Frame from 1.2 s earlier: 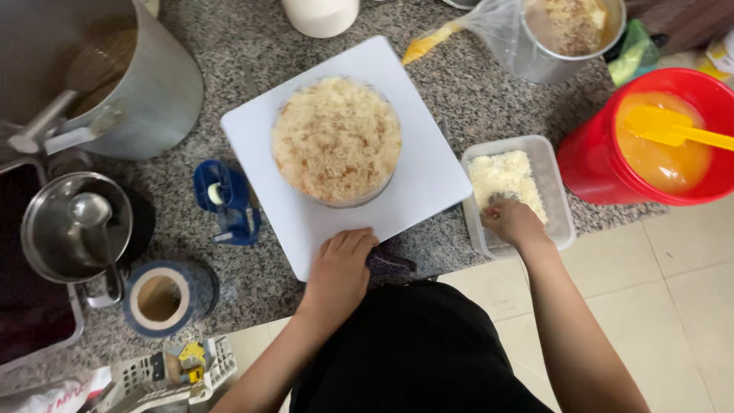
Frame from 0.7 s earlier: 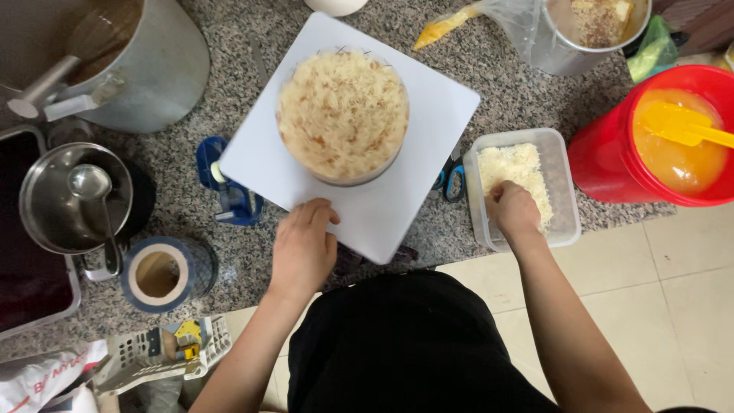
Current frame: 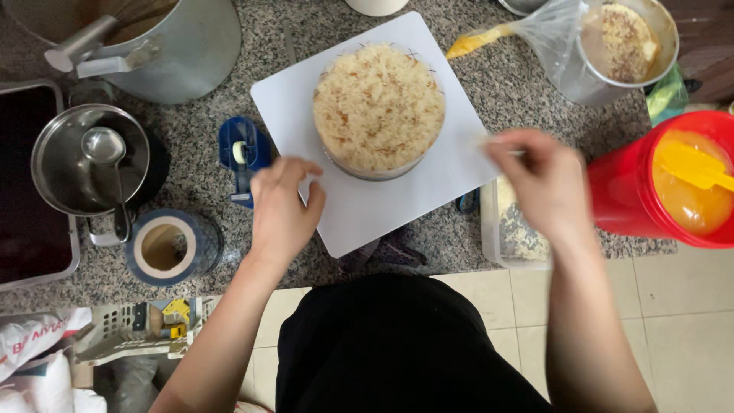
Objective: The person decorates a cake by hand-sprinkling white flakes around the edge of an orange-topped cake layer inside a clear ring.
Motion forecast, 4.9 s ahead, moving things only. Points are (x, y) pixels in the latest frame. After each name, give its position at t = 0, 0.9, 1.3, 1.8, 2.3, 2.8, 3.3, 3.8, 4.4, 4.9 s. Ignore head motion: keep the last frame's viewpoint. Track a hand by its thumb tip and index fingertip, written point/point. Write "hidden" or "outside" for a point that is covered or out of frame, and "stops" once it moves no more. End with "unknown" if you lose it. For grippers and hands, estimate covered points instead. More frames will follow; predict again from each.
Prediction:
left hand: (315, 193)/(318, 178) (346, 156)/(348, 147) (343, 167)/(358, 152) (344, 191)/(359, 176) (414, 244)/(428, 232) (456, 234)/(478, 212) (466, 216)/(487, 197) (466, 219)/(485, 201) (379, 251)/(394, 234) (314, 217)/(329, 194)
right hand: (493, 150)/(492, 143) (377, 147)/(372, 141) (415, 154)/(390, 147) (427, 157)/(406, 146) (559, 178)/(564, 170) (564, 207)/(567, 203) (549, 206)/(552, 205) (557, 206)/(551, 217) (547, 183)/(546, 186) (441, 201)/(449, 179)

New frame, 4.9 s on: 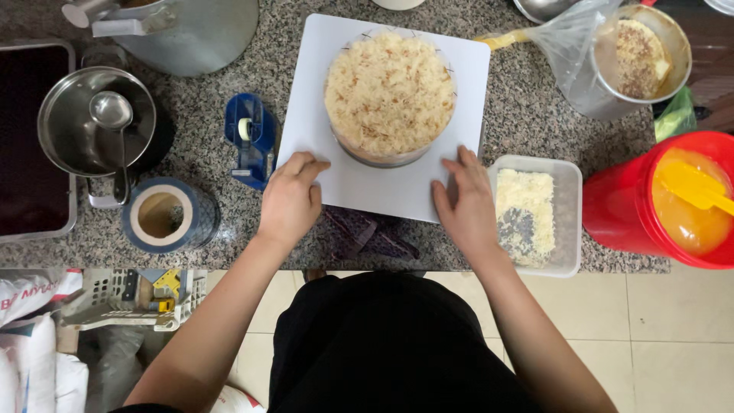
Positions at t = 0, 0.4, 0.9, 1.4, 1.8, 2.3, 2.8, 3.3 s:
flake-topped cake on white square board: (388, 110) (390, 112) (373, 103) stops
clear plastic tub of white flakes: (533, 216) (533, 216) (533, 216) (533, 216) (539, 221) (554, 211) (564, 214) (562, 217)
left hand: (310, 187)/(327, 166) (323, 197)/(336, 172) (587, 290)/(630, 264) (532, 209)/(546, 194) (560, 175)/(567, 165) (519, 121)/(506, 114) (540, 129)/(525, 121) (556, 180)/(543, 161)
right hand: (437, 182)/(447, 161) (474, 191)/(481, 175) (598, 236)/(565, 205) (587, 255)/(614, 255) (589, 259)/(607, 243) (602, 244)/(617, 236) (618, 237)/(634, 224) (613, 231)/(627, 218)

